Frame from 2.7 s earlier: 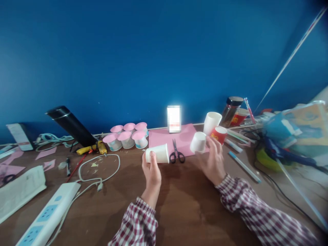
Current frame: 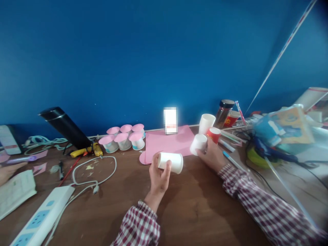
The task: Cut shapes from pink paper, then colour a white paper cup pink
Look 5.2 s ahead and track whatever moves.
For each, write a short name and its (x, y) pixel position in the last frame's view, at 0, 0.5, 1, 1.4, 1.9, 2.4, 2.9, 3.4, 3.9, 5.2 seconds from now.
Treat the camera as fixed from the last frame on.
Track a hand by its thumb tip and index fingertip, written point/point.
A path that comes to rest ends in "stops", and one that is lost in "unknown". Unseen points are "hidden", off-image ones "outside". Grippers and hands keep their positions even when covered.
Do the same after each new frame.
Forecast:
white paper cup: (171, 163) (171, 160) (177, 169) (177, 177) (177, 177) (177, 177) (177, 177) (177, 177) (177, 177) (180, 180)
white marker with blue end: (234, 162) (231, 160) (212, 172) (183, 160) (173, 158) (172, 158) (177, 155) (182, 158) (183, 159) (186, 158)
blue marker cap: (225, 154) (224, 153) (202, 156) (178, 148) (170, 156) (168, 158) (139, 147) (136, 149) (137, 158) (161, 149)
left hand: (168, 160)/(163, 153) (170, 159)/(164, 152) (187, 174)/(176, 154) (164, 157)/(166, 153) (172, 156)/(172, 152) (172, 157)/(174, 157) (139, 148)/(137, 146) (137, 152)/(136, 148) (137, 159)/(137, 156) (186, 193)/(171, 168)
right hand: (198, 149)/(203, 137) (224, 155)/(225, 149) (207, 162)/(205, 162) (180, 149)/(179, 153) (173, 157)/(174, 164) (172, 158)/(168, 162) (178, 155)/(179, 162) (177, 160)/(178, 162) stops

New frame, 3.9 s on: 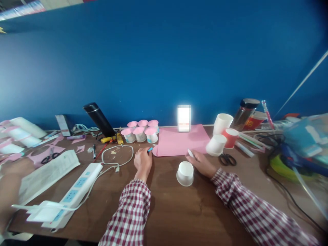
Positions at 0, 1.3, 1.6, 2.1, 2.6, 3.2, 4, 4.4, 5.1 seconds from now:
white paper cup: (185, 174) (186, 173) (185, 152) (183, 149) (182, 148) (178, 146) (183, 150) (172, 144) (169, 145)
white marker with blue end: (191, 154) (193, 154) (197, 152) (197, 150) (197, 150) (194, 149) (207, 157) (199, 143) (196, 145)
blue marker cap: (150, 150) (172, 145) (172, 145) (172, 145) (172, 145) (172, 145) (172, 145) hidden hidden
left hand: (150, 150)/(151, 148) (192, 187)/(180, 162) (186, 154)/(181, 149) (179, 150)/(182, 147) (187, 156)/(179, 144) (178, 150)/(181, 148) (176, 149)/(185, 147) (166, 143)/(173, 141) (161, 144)/(168, 141)
right hand: (187, 156)/(187, 159) (188, 155)/(188, 158) (191, 152)/(190, 155) (193, 153)/(191, 150) (193, 151)/(192, 149) (196, 158)/(192, 155) (196, 157)/(194, 155) (190, 141)/(190, 140) (191, 144)/(191, 152)

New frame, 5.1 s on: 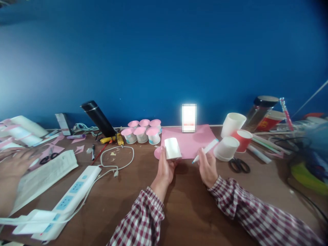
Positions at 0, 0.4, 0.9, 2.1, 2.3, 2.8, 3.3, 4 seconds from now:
white marker with blue end: (206, 150) (199, 148) stops
right hand: (198, 148)/(198, 157) (194, 145)/(193, 149) (192, 145)/(191, 148) stops

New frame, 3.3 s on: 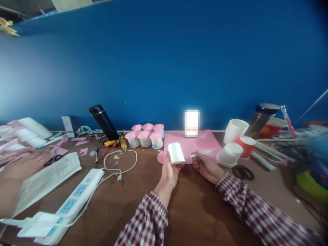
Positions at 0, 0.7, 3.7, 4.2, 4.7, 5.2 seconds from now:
white paper cup: (176, 154) (176, 153) (186, 158) stops
white marker with blue end: (201, 154) (200, 154) (210, 168) stops
left hand: (168, 151)/(174, 149) (168, 151)/(175, 149) (181, 157)/(183, 155) (182, 157)/(184, 155) (182, 156)/(186, 156) (182, 156)/(187, 157)
right hand: (195, 152)/(194, 155) (195, 152)/(194, 155) (198, 167)/(198, 164) stops

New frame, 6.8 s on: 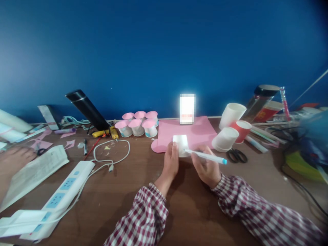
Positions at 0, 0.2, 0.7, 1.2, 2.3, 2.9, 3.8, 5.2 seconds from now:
white paper cup: (181, 146) (181, 146) (181, 146) (179, 145) (190, 149) (208, 138) stops
white marker with blue end: (207, 156) (207, 157) (205, 157) (203, 158) (199, 143) (188, 155) (163, 142) (172, 142)
blue marker cap: hidden hidden hidden hidden (175, 138) (175, 138) (175, 138) (183, 136)
left hand: (176, 143)/(181, 144) (177, 143)/(182, 147) (177, 143)/(182, 146) (173, 143)/(177, 141) (188, 152)/(181, 139) (187, 157)/(192, 148) (166, 142)/(171, 149) (173, 142)/(177, 145)
right hand: (192, 155)/(193, 152) (192, 154)/(193, 151) (191, 156)/(191, 156) (196, 152)/(193, 146) (197, 150)/(197, 142) (193, 159)/(186, 161) (188, 154)/(184, 153) (183, 138)/(179, 132)

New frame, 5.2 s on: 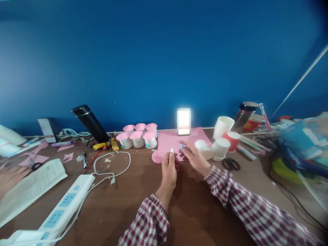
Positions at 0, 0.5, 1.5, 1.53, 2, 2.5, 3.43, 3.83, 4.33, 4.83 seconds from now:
white paper cup: (203, 149) (203, 149) (203, 149) (203, 149) (203, 149) (205, 146) (187, 154) (180, 157) (182, 158) (188, 154)
white marker with blue end: (172, 153) (177, 160) (185, 166) (185, 166) (211, 146) (213, 154) (207, 155) (211, 174) (208, 170) (216, 159)
blue marker cap: (182, 147) (193, 158) (197, 161) (202, 160) (218, 165) (216, 169) (209, 170) hidden hidden hidden
left hand: (173, 152)/(177, 155) (175, 153)/(176, 150) (184, 157)/(188, 157) (184, 157)/(187, 156) (195, 154)/(200, 156) (202, 150)/(203, 152) unknown
right hand: (182, 148)/(178, 143) (184, 156)/(183, 157) (197, 158)/(194, 153) (197, 160)/(193, 155) (209, 159)/(211, 147) (207, 164)/(203, 154) (197, 168)/(198, 154) (207, 176)/(204, 166) (207, 173)/(204, 165) (211, 166)/(209, 156)

